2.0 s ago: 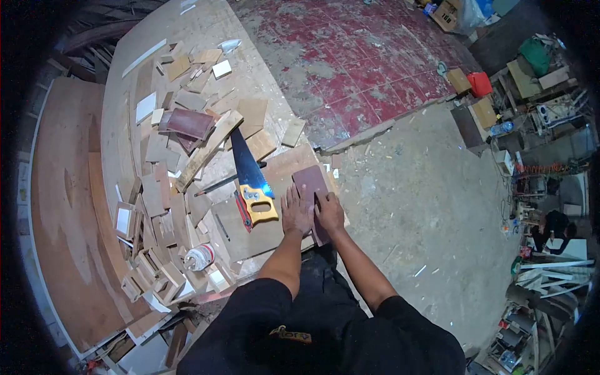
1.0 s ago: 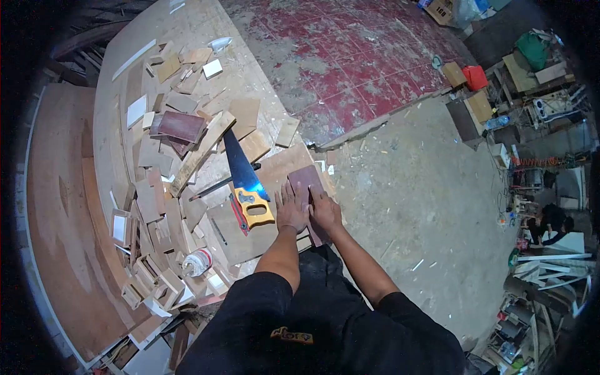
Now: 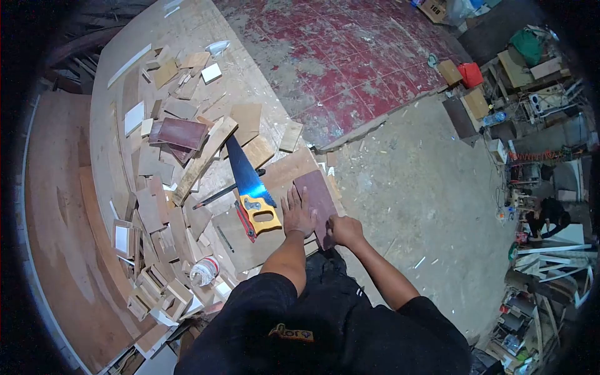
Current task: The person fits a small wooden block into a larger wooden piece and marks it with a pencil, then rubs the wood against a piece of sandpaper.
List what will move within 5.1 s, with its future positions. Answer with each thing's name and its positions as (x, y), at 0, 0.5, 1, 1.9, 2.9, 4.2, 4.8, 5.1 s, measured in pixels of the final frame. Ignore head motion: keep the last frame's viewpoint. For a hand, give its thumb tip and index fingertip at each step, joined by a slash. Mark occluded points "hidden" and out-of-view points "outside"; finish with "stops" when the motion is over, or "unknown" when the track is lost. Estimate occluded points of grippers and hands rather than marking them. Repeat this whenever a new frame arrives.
small wooden block: (329, 226) (320, 203) (324, 209) (325, 213) (318, 195) (317, 202) (321, 210) (321, 214)
right hand: (332, 228)/(333, 220) (320, 204)/(322, 188) (324, 208)/(327, 196) (326, 213)/(329, 207) (319, 198)/(320, 184) (319, 206)/(318, 197) (325, 210)/(324, 201) (323, 216)/(325, 209)

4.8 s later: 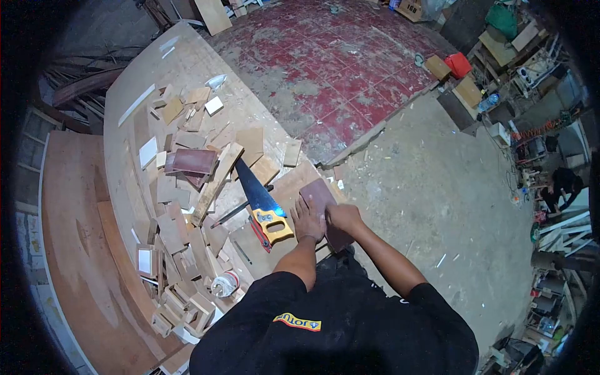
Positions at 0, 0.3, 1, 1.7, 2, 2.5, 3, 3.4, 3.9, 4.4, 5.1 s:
small wooden block: (327, 215) (328, 218) (328, 218) (330, 218) (340, 228) (334, 226) (325, 206) (341, 232) (333, 224) (326, 206) (329, 208)
right hand: (331, 214)/(330, 206) (330, 219)/(331, 213) (330, 218)/(328, 208) (331, 217)/(329, 206) (341, 229)/(340, 224) (335, 226)/(334, 219) (328, 206)/(325, 194) (343, 233)/(342, 227) (336, 224)/(334, 215) (327, 205)/(325, 195) (329, 208)/(328, 198)

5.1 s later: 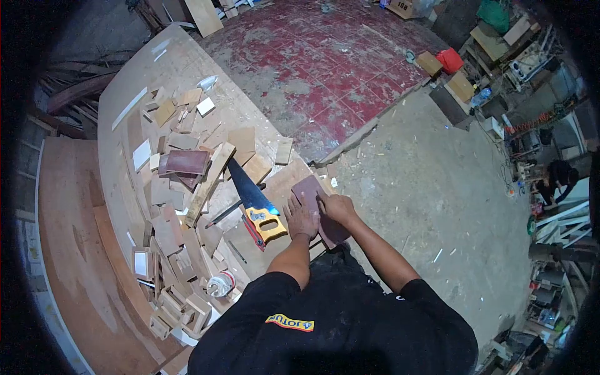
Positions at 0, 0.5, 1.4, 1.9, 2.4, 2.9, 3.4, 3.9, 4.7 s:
small wooden block: (322, 204) (336, 232) (321, 210) (336, 228) (329, 224) (317, 206) (320, 208) (334, 226) (320, 211)
right hand: (322, 205)/(321, 194) (336, 231)/(336, 226) (323, 209)/(322, 204) (338, 231)/(339, 229) (329, 221)/(328, 214) (317, 205)/(317, 199) (320, 205)/(320, 199) (337, 231)/(341, 231) (321, 211)/(321, 204)

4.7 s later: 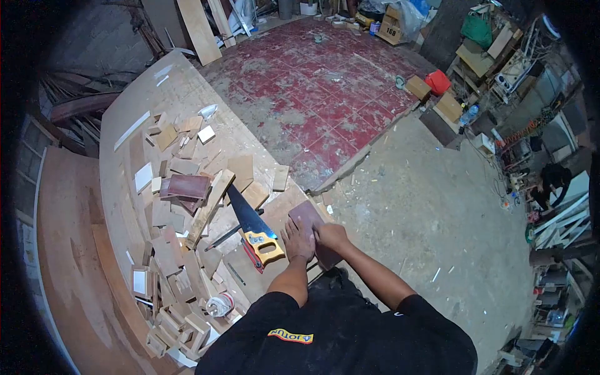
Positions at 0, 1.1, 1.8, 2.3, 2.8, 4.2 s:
small wooden block: (316, 233) (333, 205) (331, 207) (315, 232) (327, 252) (313, 228)
right hand: (317, 234)/(317, 227) (331, 214)/(338, 190) (340, 208)/(330, 193) (315, 236)/(314, 221) (329, 251)/(329, 247) (315, 231)/(313, 221)

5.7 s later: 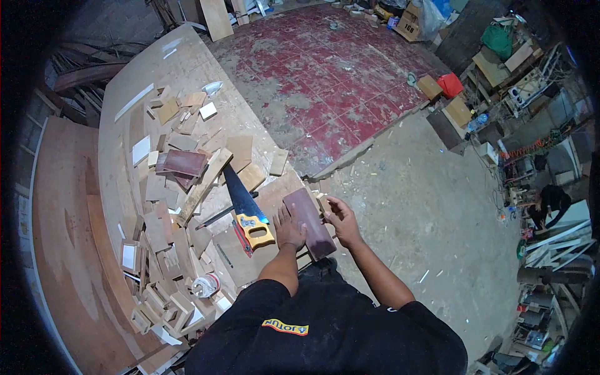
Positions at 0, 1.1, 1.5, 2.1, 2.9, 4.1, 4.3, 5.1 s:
small wooden block: (324, 206) (328, 215) (326, 217) (325, 219) (324, 216) (320, 217) (309, 216) (309, 222)
right hand: (325, 213)/(325, 198) (322, 222)/(330, 202) (318, 227)/(324, 208) (318, 229)/(326, 205) (320, 221)/(324, 205) (315, 217)/(318, 206) (310, 218)/(310, 209) (310, 223)/(309, 208)

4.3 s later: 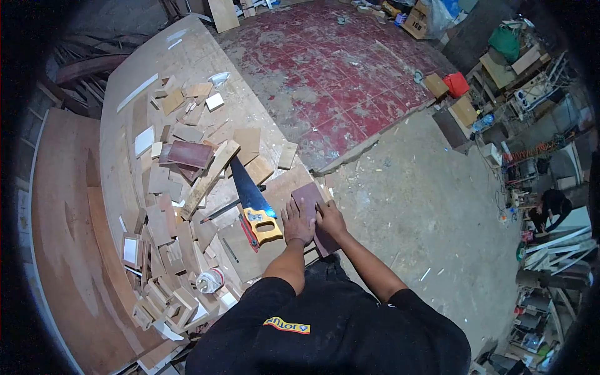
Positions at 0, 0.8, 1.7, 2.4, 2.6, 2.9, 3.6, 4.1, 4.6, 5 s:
small wooden block: (319, 211) (317, 217) (325, 232) (326, 232) (317, 209) (329, 232) (328, 235) (315, 209) (324, 228) (317, 221)
right hand: (319, 213)/(320, 204) (319, 219)/(318, 203) (326, 238)/(329, 232) (326, 237)/(327, 232) (317, 212)/(318, 198) (330, 235)/(330, 228) (331, 237)/(329, 231) (316, 209)/(315, 197) (327, 231)/(328, 228) (320, 223)/(320, 219)

